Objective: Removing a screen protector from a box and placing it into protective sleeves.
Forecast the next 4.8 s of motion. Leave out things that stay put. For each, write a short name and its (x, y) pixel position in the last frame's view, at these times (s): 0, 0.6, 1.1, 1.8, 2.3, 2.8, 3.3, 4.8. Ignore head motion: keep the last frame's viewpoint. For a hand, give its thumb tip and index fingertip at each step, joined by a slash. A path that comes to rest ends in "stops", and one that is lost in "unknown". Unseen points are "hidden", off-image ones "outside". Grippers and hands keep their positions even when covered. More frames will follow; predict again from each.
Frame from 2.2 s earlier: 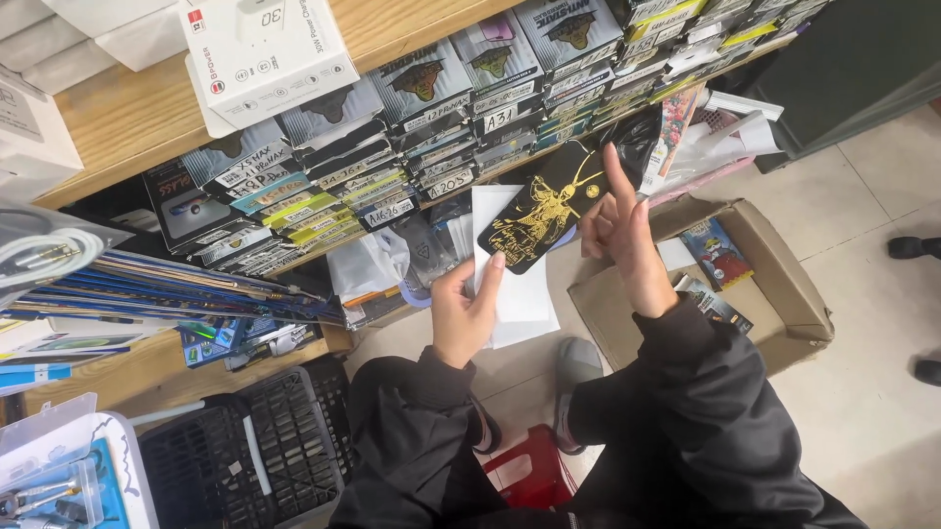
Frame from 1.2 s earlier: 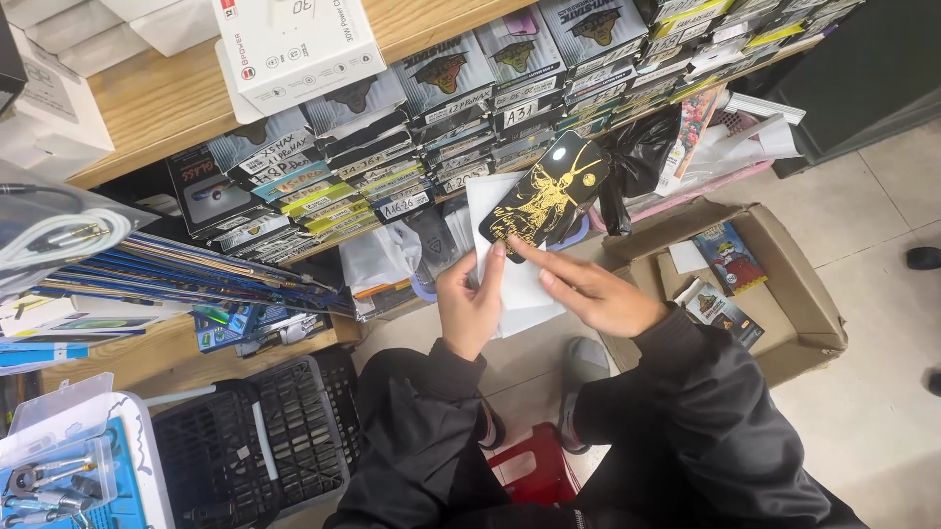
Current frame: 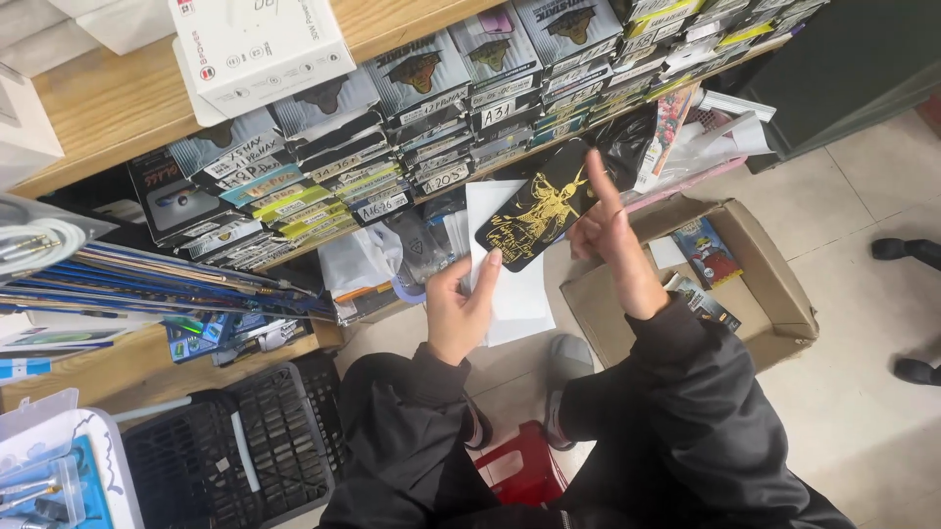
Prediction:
black screen protector with gold winged figure: (540, 206) (548, 207) (549, 211) (545, 207) (563, 218) (557, 206) (550, 210) (532, 195)
left hand: (495, 260)/(502, 276) (496, 260)/(503, 276) (505, 259)/(510, 278) (493, 261)/(501, 270) (516, 260)/(516, 290) (505, 255)/(510, 277) (497, 261)/(504, 276) (487, 253)/(496, 260)
right hand: (623, 220)/(592, 159) (555, 250)/(495, 249) (641, 206)/(609, 158) (525, 270)/(484, 236) (653, 203)/(593, 166) (546, 254)/(528, 194) (547, 243)/(502, 276) (574, 241)/(495, 251)

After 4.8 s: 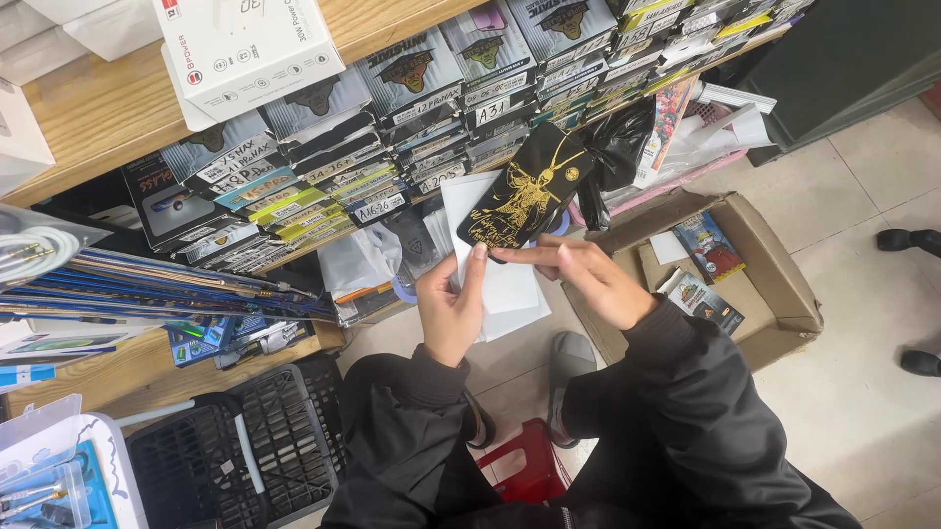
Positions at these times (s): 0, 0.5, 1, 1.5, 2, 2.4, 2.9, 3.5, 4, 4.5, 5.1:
black screen protector with gold winged figure: (526, 191) (532, 198) (527, 196) (543, 201) (549, 210) (547, 204) (557, 210) (548, 210) (548, 202) (536, 204) (531, 196)
white protective sleeve: (500, 267) (504, 272) (500, 270) (510, 274) (518, 279) (512, 275) (519, 279) (518, 277) (513, 274) (507, 274) (503, 270)
left hand: (482, 250)/(492, 258) (492, 252)/(501, 264) (489, 247)/(496, 256) (492, 262)/(498, 276) (506, 261)/(510, 285) (495, 261)/(500, 278) (506, 260)/(509, 288) (508, 257)/(508, 292) (497, 257)/(504, 279) (493, 254)/(503, 269) (485, 250)/(494, 258)
right hand: (568, 238)/(489, 248) (650, 199)/(597, 145) (537, 262)/(504, 212) (581, 238)/(509, 238) (637, 212)/(609, 160) (538, 259)/(505, 206) (569, 238)/(510, 228) (582, 220)/(553, 172) (578, 231)/(510, 221) (606, 215)/(588, 157) (545, 253)/(485, 235)

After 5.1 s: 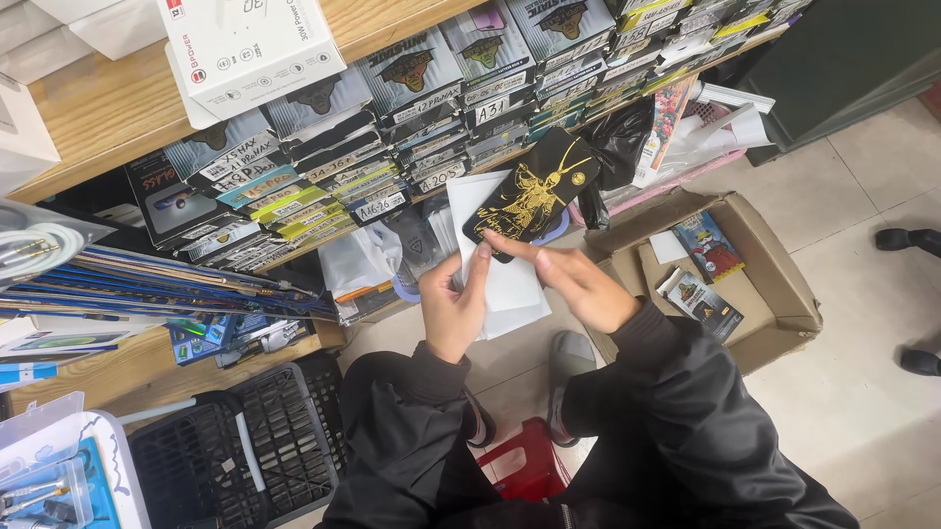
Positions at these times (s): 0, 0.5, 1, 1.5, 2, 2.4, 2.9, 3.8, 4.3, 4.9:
black screen protector with gold winged figure: (531, 194) (538, 199) (561, 200) (568, 199) (589, 182) (574, 197) (570, 222) hidden hidden hidden
white protective sleeve: (503, 267) (506, 268) (519, 266) (513, 285) (535, 301) (530, 303) (538, 312) (536, 300) (668, 231) (727, 320)
stack of white sleeves: (519, 317) (521, 320) (525, 323) (470, 220) (490, 240) (487, 238) (500, 241) (490, 233) (523, 280) (537, 270)
left hand: (485, 248)/(494, 256) (492, 253)/(501, 263) (506, 250)/(510, 247) (488, 251)/(496, 250) (524, 264)/(528, 272) (516, 264)/(520, 274) (528, 277)/(527, 287) (515, 259)/(521, 271) (520, 263)/(529, 257) (537, 260)/(542, 261)
right hand: (544, 250)/(486, 233) (605, 201)/(600, 153) (555, 222)/(560, 236) (566, 218)/(574, 230) (589, 209)/(591, 216) (569, 209)/(567, 217) (606, 195)/(610, 167) (539, 254)/(534, 240) (666, 218)/(677, 197) (737, 338)/(729, 344)

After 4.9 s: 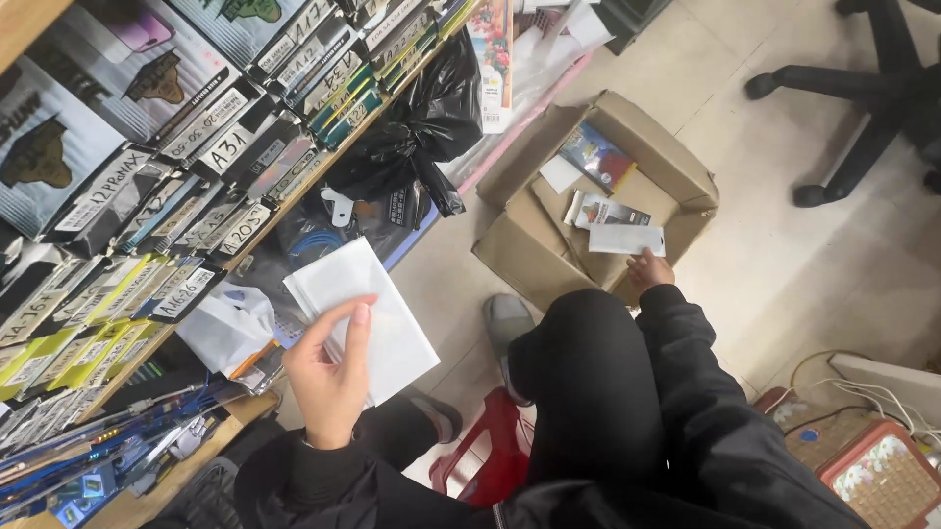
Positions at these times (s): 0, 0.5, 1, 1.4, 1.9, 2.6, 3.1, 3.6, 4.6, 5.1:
stack of white sleeves: (368, 320) (382, 304) (361, 327) (338, 363) (308, 339) (348, 323) (399, 385) (394, 392) (410, 364) (408, 390)
white protective sleeve: hidden hidden hidden (356, 343) (361, 307) (395, 288) (390, 280) (389, 293) (368, 272) (368, 323)
black screen protector with gold gorilla logo: hidden hidden hidden hidden hidden hidden hidden hidden (439, 194) (393, 246)
left hand: (360, 311)/(372, 304) (385, 307)/(391, 288) (358, 325)/(370, 307) (345, 351)/(338, 328) (283, 333)/(281, 294) (322, 306)/(340, 278) (404, 326)/(394, 322) (396, 335)/(388, 333) (360, 310)/(383, 309) (372, 325)/(395, 322)
right hand: (645, 246)/(642, 252) (621, 246)/(623, 246) (644, 194)/(641, 193) (363, 274)/(348, 237) (381, 240)/(373, 209) (419, 216)/(408, 202) (429, 195)/(417, 193) (415, 213)/(413, 233) (485, 159)/(476, 171) (424, 199)/(417, 218)

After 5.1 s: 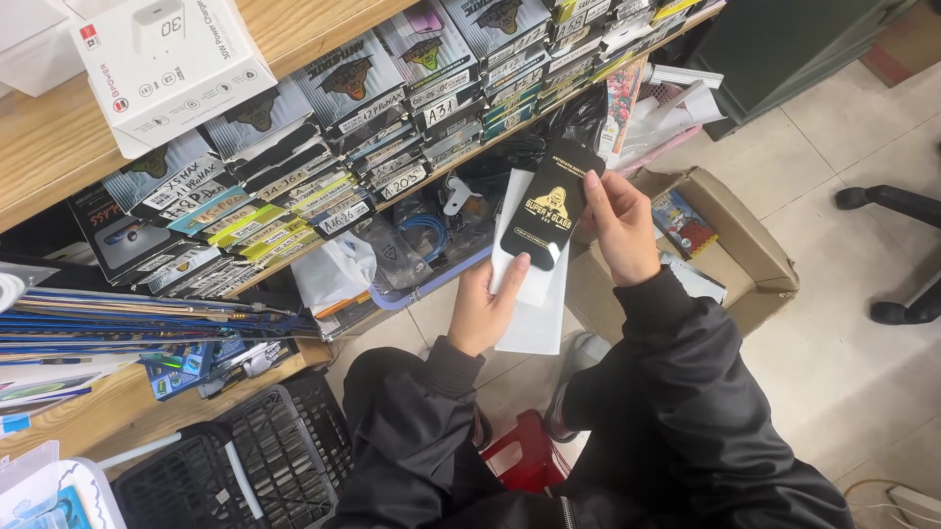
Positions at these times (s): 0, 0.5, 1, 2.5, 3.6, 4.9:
stack of white sleeves: (532, 319) (526, 314) (516, 306) (522, 311) (526, 319) (526, 318)
white protective sleeve: (516, 257) (497, 234) (471, 226) (487, 226) (505, 225) (503, 222)
black screen protector with gold gorilla logo: (553, 204) (529, 202) (506, 186) (526, 193) (548, 207) (551, 209)
left hand: (526, 255)/(532, 266) (516, 250)/(519, 268) (490, 242)/(500, 251) (500, 252)/(507, 267) (520, 251)/(521, 278) (520, 254)/(520, 278)
right hand: (588, 175)/(572, 192) (571, 199)/(552, 141) (522, 264)/(490, 229) (519, 278)/(484, 230) (587, 186)/(573, 129) (610, 176)/(579, 137)

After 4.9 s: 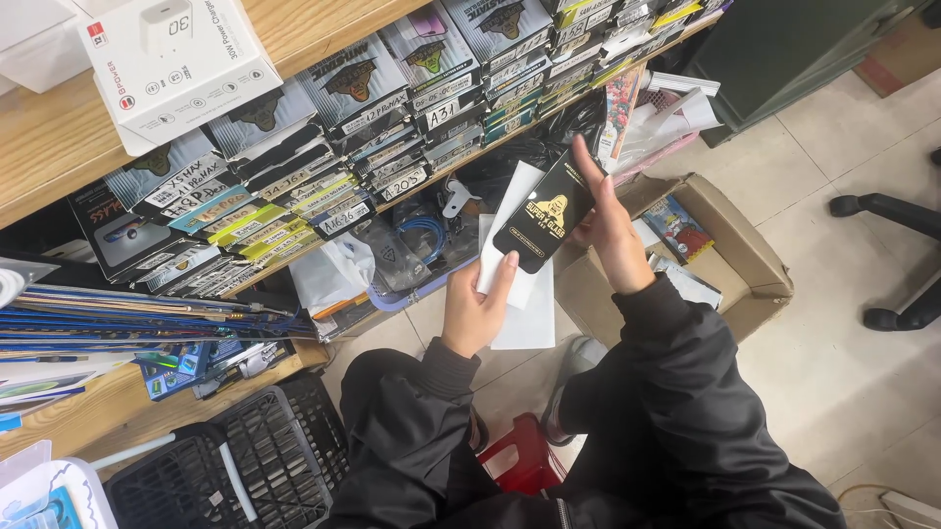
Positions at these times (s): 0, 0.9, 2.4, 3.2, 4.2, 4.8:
white protective sleeve: (503, 223) (478, 224) (465, 220) (476, 222) (491, 221) (475, 220)
black screen protector with gold gorilla logo: (550, 210) (528, 189) (513, 188) (526, 194) (546, 206) (529, 195)
left hand: (520, 255)/(519, 279) (503, 246)/(505, 254) (486, 243)/(493, 249) (497, 243)/(503, 257) (511, 251)/(513, 266) (494, 247)/(498, 262)
right hand: (609, 178)/(578, 140) (561, 223)/(509, 228) (555, 231)/(507, 231) (520, 250)/(492, 208) (611, 182)/(606, 131) (533, 244)/(498, 213)

